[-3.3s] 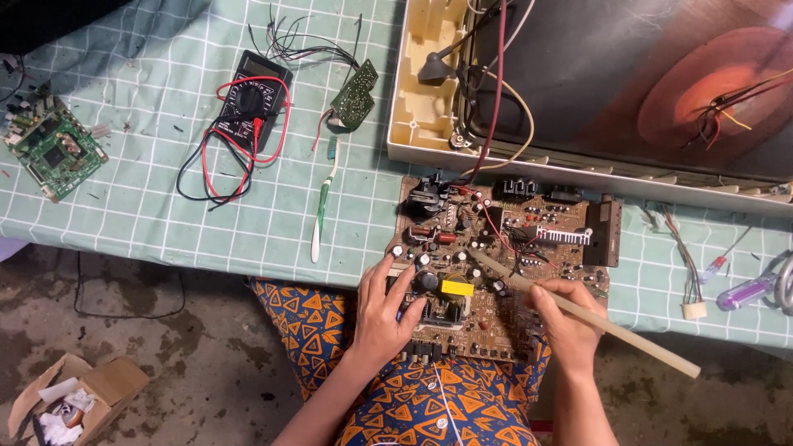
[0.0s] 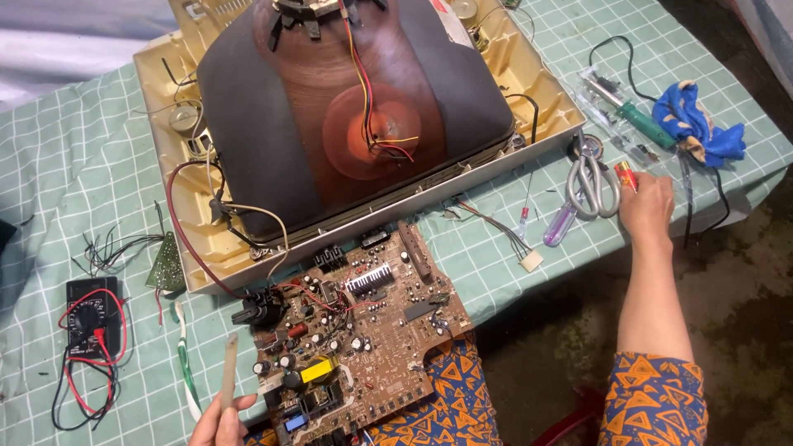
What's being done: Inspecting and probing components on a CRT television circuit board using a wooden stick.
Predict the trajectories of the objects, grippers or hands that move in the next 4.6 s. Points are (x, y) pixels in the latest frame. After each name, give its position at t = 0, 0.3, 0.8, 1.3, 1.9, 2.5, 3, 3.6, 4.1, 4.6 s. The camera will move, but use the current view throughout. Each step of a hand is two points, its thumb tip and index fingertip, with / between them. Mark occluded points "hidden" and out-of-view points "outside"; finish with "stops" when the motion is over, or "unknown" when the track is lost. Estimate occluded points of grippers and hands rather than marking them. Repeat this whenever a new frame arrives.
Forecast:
long translucent beige glue stick: (226, 403) (226, 410) (239, 414) outside outside outside stops
red-orange lighter: (626, 176) (647, 169) (408, 296) (347, 345) (326, 366) (316, 365) (310, 377) (312, 371) (312, 373) (320, 383)
left hand: (232, 411)/(238, 389) (231, 413)/(235, 391) (245, 421)/(240, 391) (247, 433)/(240, 397) outside/(239, 429) outside/(219, 431) stops
right hand: (627, 185)/(636, 172) (639, 184)/(647, 171) (420, 309)/(412, 287) (357, 353)/(348, 339) (337, 368)/(333, 365) (318, 335)/(338, 364) (311, 343)/(327, 373) (311, 336)/(327, 363) (310, 336)/(326, 362) (325, 340)/(342, 378)

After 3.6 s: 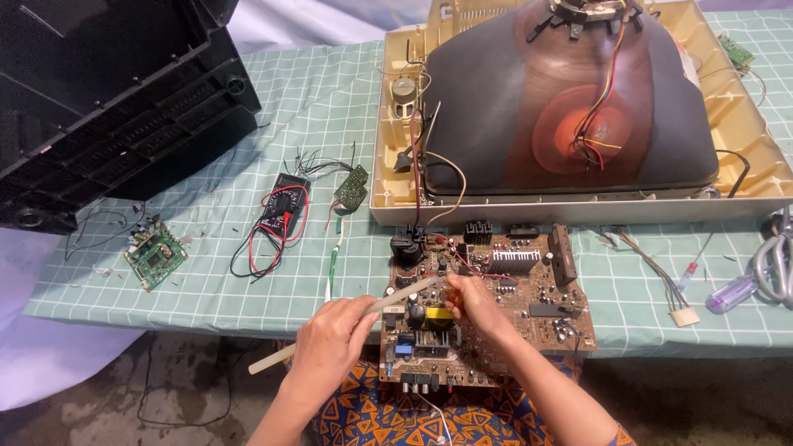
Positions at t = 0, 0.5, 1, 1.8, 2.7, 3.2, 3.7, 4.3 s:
long translucent beige glue stick: (344, 322) (345, 323) (347, 322) (371, 293) (368, 324) (381, 315) (411, 328) (452, 334)
red-orange lighter: (454, 296) (453, 296) (466, 300) outside outside outside outside outside
left hand: (375, 317)/(373, 302) (376, 318)/(374, 302) (379, 317)/(378, 301) (382, 302)/(378, 285) (394, 314)/(392, 296) (390, 315)/(394, 296) (417, 321)/(412, 292) (453, 317)/(435, 288)
right hand: (450, 276)/(455, 304) (449, 275)/(455, 303) (471, 278)/(469, 318) outside outside outside (557, 332)/(560, 322) (455, 370)/(445, 369)

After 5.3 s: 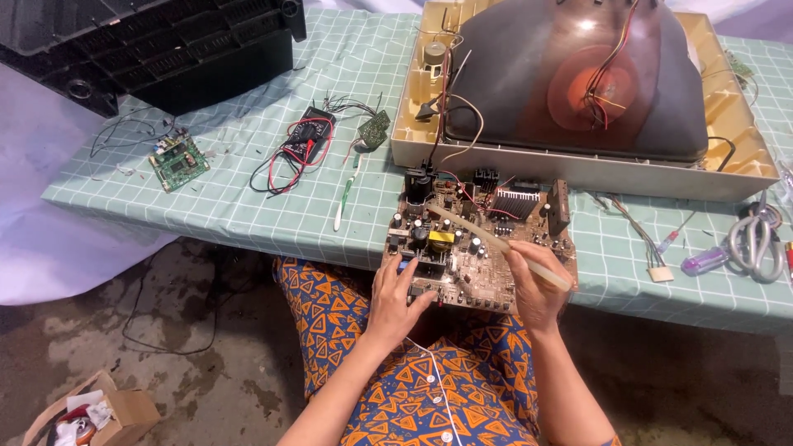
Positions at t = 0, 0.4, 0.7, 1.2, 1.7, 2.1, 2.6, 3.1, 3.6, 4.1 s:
left hand: (435, 293)/(415, 262) (440, 301)/(416, 261) (437, 302)/(416, 261) (437, 303)/(416, 261) (437, 298)/(416, 260) (436, 266)/(421, 232) (440, 262)/(427, 228) stops

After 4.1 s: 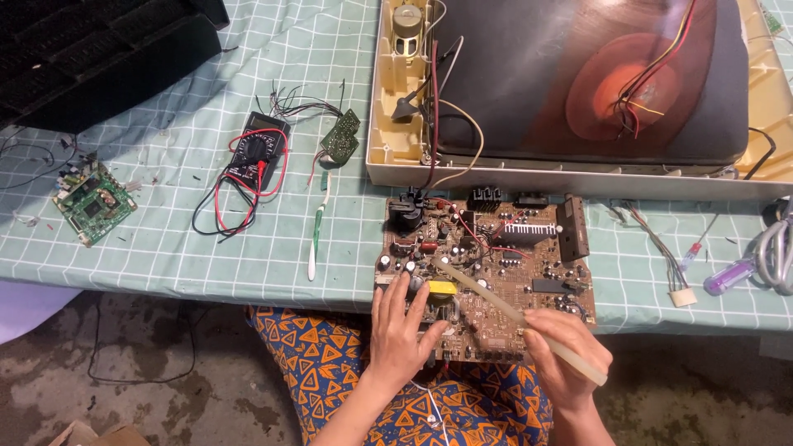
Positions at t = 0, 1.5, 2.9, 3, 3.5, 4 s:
long translucent beige glue stick: (518, 318) (514, 317) (525, 325) (525, 325) (529, 328) (536, 330)
right hand: (525, 331)/(529, 322) (522, 328)/(525, 320) (534, 336)/(538, 329) (537, 338)/(539, 329) (542, 342)/(546, 331) (556, 349)/(556, 337)

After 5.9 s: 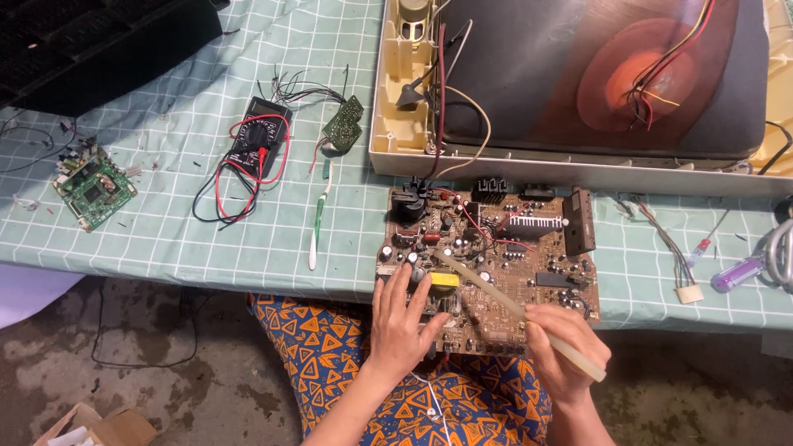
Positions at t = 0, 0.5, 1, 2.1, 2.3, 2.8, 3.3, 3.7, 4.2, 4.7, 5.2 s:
long translucent beige glue stick: (519, 312) (520, 312) (525, 316) (517, 314) (515, 317) (519, 305) (522, 305) (522, 300) (517, 304) (523, 299) (531, 298)
right hand: (530, 322)/(530, 318) (533, 321)/(534, 318) (536, 323)/(538, 319) (525, 324)/(525, 320) (524, 327)/(524, 323) (528, 309)/(526, 307) (509, 300)/(507, 297) (511, 294)/(508, 294) (494, 301)/(501, 291) (501, 294)/(512, 285) (510, 291)/(520, 285)

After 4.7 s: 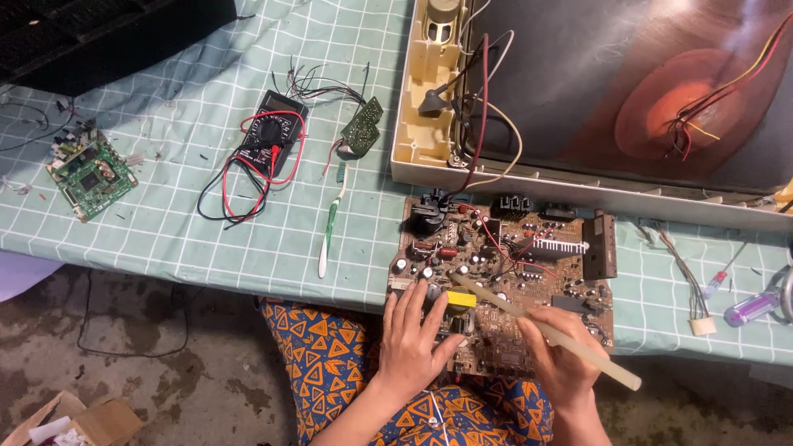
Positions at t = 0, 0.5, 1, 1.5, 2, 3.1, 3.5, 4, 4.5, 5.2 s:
long translucent beige glue stick: (545, 328) (554, 329) (555, 330) (547, 333) (544, 336) (552, 325) (552, 326) (553, 330) (572, 334) (566, 333)
right hand: (522, 321)/(533, 313) (532, 319)/(543, 314) (532, 323)/(543, 312) (526, 325)/(530, 320) (525, 330)/(528, 323) (539, 323)/(539, 317) (535, 323)/(535, 315) (530, 324)/(532, 313) (549, 320)/(552, 313) (540, 322)/(543, 314)

